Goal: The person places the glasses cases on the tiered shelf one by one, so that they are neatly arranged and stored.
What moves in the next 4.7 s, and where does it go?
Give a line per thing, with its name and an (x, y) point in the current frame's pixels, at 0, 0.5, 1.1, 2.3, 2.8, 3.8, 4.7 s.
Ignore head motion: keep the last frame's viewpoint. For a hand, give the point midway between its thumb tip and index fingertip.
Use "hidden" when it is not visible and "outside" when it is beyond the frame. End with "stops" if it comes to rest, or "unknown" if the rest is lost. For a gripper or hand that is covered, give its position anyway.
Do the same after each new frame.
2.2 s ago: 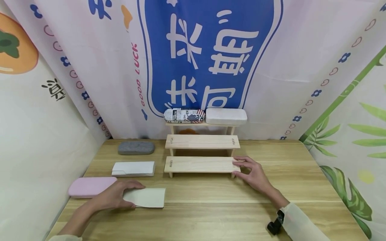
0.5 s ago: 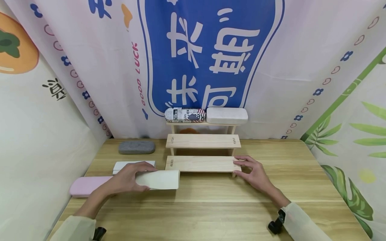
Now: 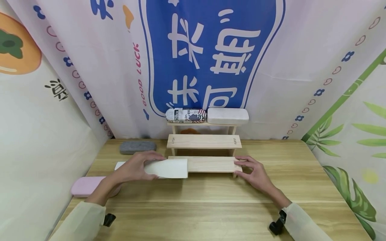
cream folding glasses case: (166, 169) (177, 153) (190, 139) (206, 138) (212, 138) (220, 140) (226, 140)
left hand: (157, 168) (167, 154) (180, 140) (197, 138) (201, 138) (209, 139) (216, 140)

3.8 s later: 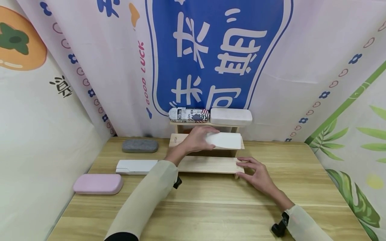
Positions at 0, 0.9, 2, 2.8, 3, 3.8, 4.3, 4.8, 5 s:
cream folding glasses case: (223, 141) (229, 140) stops
left hand: (211, 139) (219, 140) (222, 139) (219, 138) (217, 139) (202, 146) (188, 151) (172, 155) (164, 155)

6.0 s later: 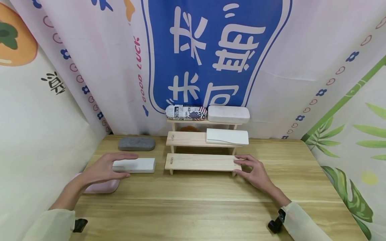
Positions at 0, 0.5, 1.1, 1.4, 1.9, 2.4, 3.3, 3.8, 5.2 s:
pink glasses case: (95, 185) (95, 185) (95, 185) (96, 182) (96, 182) (96, 182) (97, 182) (97, 181) (118, 166)
left hand: (130, 166) (117, 170) (105, 177) (101, 179) (97, 182) (96, 182) (97, 181) (97, 180) (117, 165)

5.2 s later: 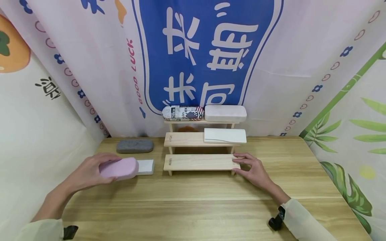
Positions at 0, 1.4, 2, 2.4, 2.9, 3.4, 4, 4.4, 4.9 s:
pink glasses case: (115, 169) (141, 154) (157, 145) (162, 141) (170, 139) (175, 138) (180, 137) stops
left hand: (115, 168) (140, 153) (155, 146) (161, 142) (170, 140) (174, 139) (179, 137) stops

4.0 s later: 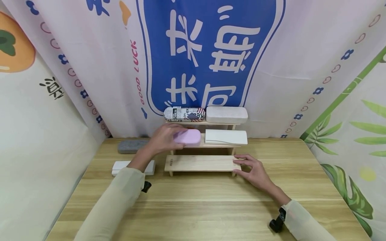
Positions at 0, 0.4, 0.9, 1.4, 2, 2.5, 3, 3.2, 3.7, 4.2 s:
left hand: (181, 138) (181, 138) (183, 138) (184, 137) (183, 137) (176, 139) (158, 144) (152, 145) (136, 153) (130, 166)

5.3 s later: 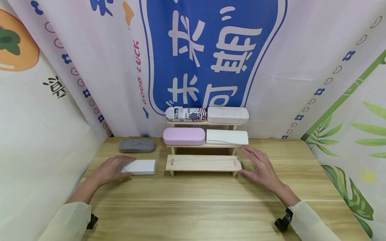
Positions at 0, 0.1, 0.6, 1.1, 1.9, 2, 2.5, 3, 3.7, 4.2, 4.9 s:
pale gray-white rectangular glasses case: (135, 167) (135, 166) (136, 167) (135, 167) (134, 166) (135, 166) (143, 165) (152, 165) (165, 164) (173, 163) (186, 163)
left hand: (129, 168) (130, 168) (130, 167) (129, 167) (126, 166) (127, 166) (134, 166) (143, 165) (156, 163) (164, 163) (177, 163)

